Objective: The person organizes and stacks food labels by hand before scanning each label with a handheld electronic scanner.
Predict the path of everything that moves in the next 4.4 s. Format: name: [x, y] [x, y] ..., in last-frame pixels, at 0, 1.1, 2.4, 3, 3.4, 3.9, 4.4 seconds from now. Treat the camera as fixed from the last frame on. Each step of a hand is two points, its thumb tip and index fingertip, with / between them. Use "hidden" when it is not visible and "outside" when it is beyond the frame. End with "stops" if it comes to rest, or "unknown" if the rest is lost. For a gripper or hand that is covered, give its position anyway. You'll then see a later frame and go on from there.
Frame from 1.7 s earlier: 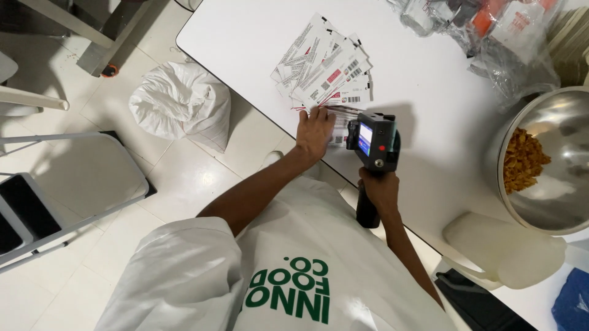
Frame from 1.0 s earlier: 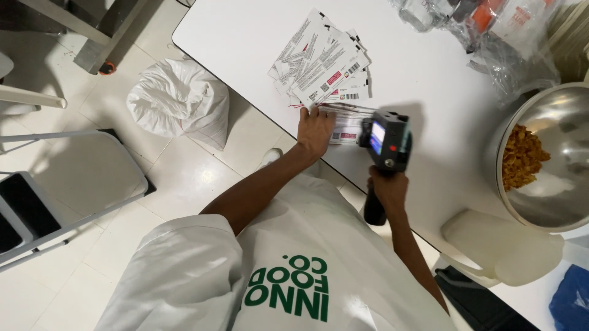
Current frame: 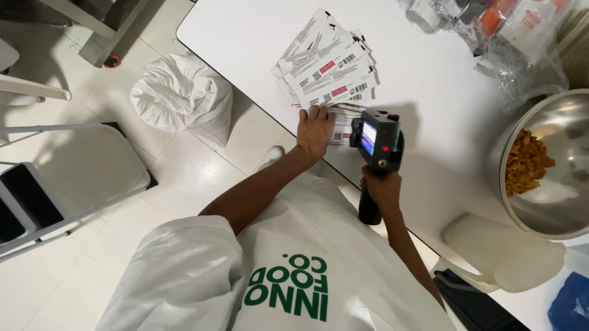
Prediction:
black handheld scanner with screen: [378, 147] [377, 150] [406, 150] [404, 155] [403, 148] [376, 147] [404, 153]
left hand: [326, 129]/[330, 119] [328, 134]/[332, 123] [325, 130]/[331, 122] [335, 106]/[334, 101] [328, 123]/[331, 123] [327, 124]/[327, 117] [321, 105]/[326, 95]
right hand: [360, 172]/[363, 176] [359, 174]/[365, 180] [384, 173]/[387, 176] [376, 178]/[381, 183] [383, 171]/[383, 175] [359, 171]/[359, 180] [378, 175]/[379, 183]

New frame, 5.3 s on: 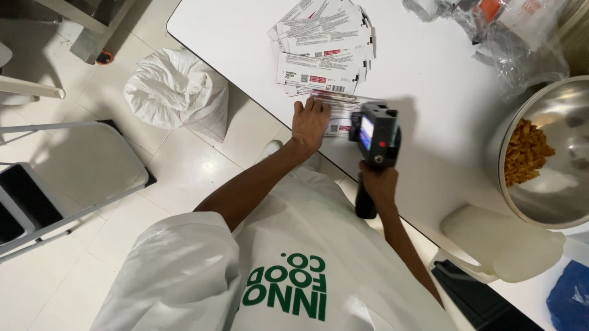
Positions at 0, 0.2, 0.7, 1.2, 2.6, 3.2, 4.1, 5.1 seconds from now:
black handheld scanner with screen: [376, 142] [404, 146] [383, 144] [412, 145] [383, 141] [407, 145] [419, 145] [372, 138]
white printed food label: [341, 121] [348, 108] [322, 80] [322, 80] hidden hidden hidden hidden
white printed food label: hidden hidden [342, 121] [357, 112] [325, 80] hidden hidden hidden
white printed food label: hidden hidden hidden hidden [341, 121] [351, 116] [323, 73] hidden
right hand: [360, 166]/[361, 171] [377, 168]/[378, 174] [365, 166]/[365, 173] [381, 167]/[386, 175] [365, 164]/[367, 173] [376, 168]/[379, 175] [382, 165]/[397, 164] [354, 162]/[355, 168]

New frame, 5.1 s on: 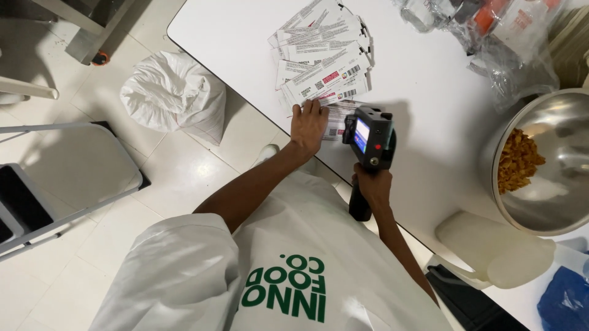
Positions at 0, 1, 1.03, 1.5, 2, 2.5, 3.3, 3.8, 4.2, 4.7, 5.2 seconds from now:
black handheld scanner with screen: [371, 144] [369, 142] [370, 142] [391, 145] [373, 144] [395, 147] [366, 144] [367, 147] [390, 151] [396, 148] [387, 145]
white printed food label: hidden hidden hidden hidden hidden hidden hidden [332, 127] [345, 109] [325, 81] hidden
left hand: [317, 120]/[323, 115] [317, 122]/[323, 107] [318, 124]/[322, 105] [315, 123]/[322, 117] [319, 121]/[322, 110] [317, 121]/[325, 115] [320, 124]/[320, 115] [319, 123]/[320, 115] [311, 103]/[311, 94] [318, 120]/[322, 114] [321, 117]/[325, 105]
right hand: [353, 169]/[354, 174] [351, 165]/[351, 175] [352, 165]/[352, 175] [369, 166]/[371, 175] [354, 168]/[355, 176] [372, 170]/[374, 173] [348, 166]/[352, 171] [347, 170]/[353, 173] [358, 173]/[371, 170] [367, 172]/[375, 169] [365, 167]/[371, 167]

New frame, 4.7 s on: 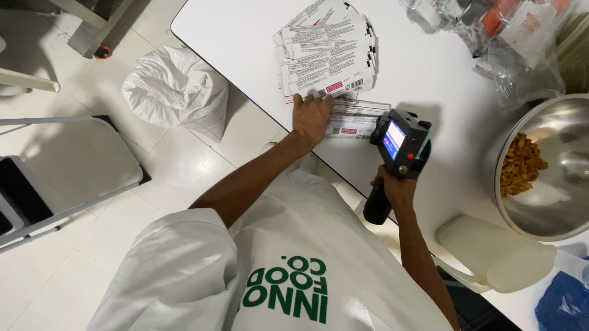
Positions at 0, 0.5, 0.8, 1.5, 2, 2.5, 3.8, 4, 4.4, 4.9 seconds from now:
black handheld scanner with screen: [401, 149] [392, 146] [419, 152] [398, 146] [407, 143] [379, 140] [406, 145] [377, 140] [412, 145] [403, 142]
white printed food label: hidden [347, 122] [358, 112] hidden hidden hidden hidden hidden hidden hidden
white printed food label: hidden hidden hidden [351, 91] [332, 78] hidden hidden hidden hidden hidden
white printed food label: hidden hidden hidden hidden hidden hidden [352, 117] [336, 82] hidden hidden
white printed food label: hidden hidden hidden hidden hidden hidden hidden [341, 120] [356, 108] [335, 84]
left hand: [323, 118]/[327, 112] [326, 116]/[331, 104] [327, 108]/[330, 101] [316, 96]/[322, 83] [320, 121]/[330, 110] [323, 118]/[331, 111] [318, 117]/[334, 100] [327, 119]/[327, 98] [324, 113]/[330, 100] [324, 124]/[331, 115]
right hand: [372, 172]/[380, 169] [370, 167]/[375, 167] [385, 173]/[391, 173] [372, 169]/[376, 169] [381, 166]/[384, 169] [359, 165]/[363, 165] [376, 169]/[382, 167] [357, 166]/[363, 165] [383, 168]/[384, 168] [377, 167]/[384, 164]

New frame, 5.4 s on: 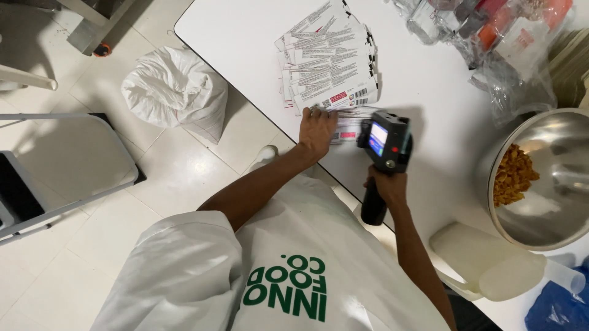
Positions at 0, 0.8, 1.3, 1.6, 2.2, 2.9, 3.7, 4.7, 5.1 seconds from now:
black handheld scanner with screen: [386, 149] [391, 147] [416, 153] [405, 156] [378, 144] [395, 145] [381, 143] [389, 146] [406, 144]
white printed food label: hidden [344, 128] [356, 113] [339, 50] stops
white printed food label: hidden hidden hidden hidden [342, 125] [321, 89] hidden hidden hidden
left hand: [324, 129]/[330, 122] [325, 107]/[330, 100] [329, 119]/[332, 116] [310, 70]/[318, 45] [324, 128]/[328, 118] [321, 128]/[327, 125] [323, 120]/[324, 100] [305, 103]/[313, 92] [322, 123]/[326, 115]
right hand: [367, 172]/[370, 172] [369, 171]/[373, 170] [386, 175]/[389, 169] [381, 176]/[383, 175] [360, 168]/[366, 167] [372, 172]/[378, 170] [360, 169]/[366, 168] [368, 173]/[374, 168] [377, 170]/[384, 165]

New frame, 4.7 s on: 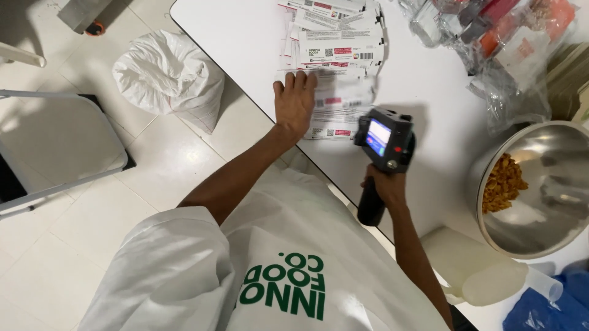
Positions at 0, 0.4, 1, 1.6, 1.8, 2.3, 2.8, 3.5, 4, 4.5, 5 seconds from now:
black handheld scanner with screen: [385, 146] [401, 145] [402, 145] [395, 146] [368, 141] [406, 156] [406, 157] [398, 157] [403, 155] [401, 155] [388, 152]
white printed food label: [337, 94] [328, 86] hidden hidden hidden hidden hidden hidden hidden hidden hidden
white printed food label: hidden [350, 120] [334, 86] hidden hidden hidden hidden hidden hidden hidden hidden
white printed food label: hidden hidden hidden [345, 98] [330, 85] hidden hidden hidden hidden hidden hidden
white printed food label: hidden hidden hidden hidden [335, 125] [337, 71] [337, 67] [337, 67] hidden hidden hidden
white printed food label: hidden hidden hidden hidden hidden hidden hidden [352, 98] [322, 79] hidden hidden
white printed food label: hidden hidden hidden hidden hidden hidden hidden [346, 126] [352, 122] [326, 77] hidden
left hand: [303, 97]/[312, 86] [318, 119]/[323, 111] [320, 115]/[327, 105] [316, 104]/[324, 97] [322, 125]/[329, 114] [308, 77]/[313, 62] [346, 127]/[352, 110] [322, 102]/[325, 92] [326, 116]/[330, 107] [325, 115]/[331, 109] [325, 117]/[331, 112]
right hand: [361, 172]/[368, 168] [370, 170]/[378, 165] [376, 172]/[380, 170] [369, 173]/[374, 169] [348, 166]/[354, 164] [382, 176]/[382, 173] [374, 173]/[378, 174] [371, 177]/[374, 181] [374, 176]/[379, 179] [376, 175]/[377, 180] [368, 173]/[370, 176]

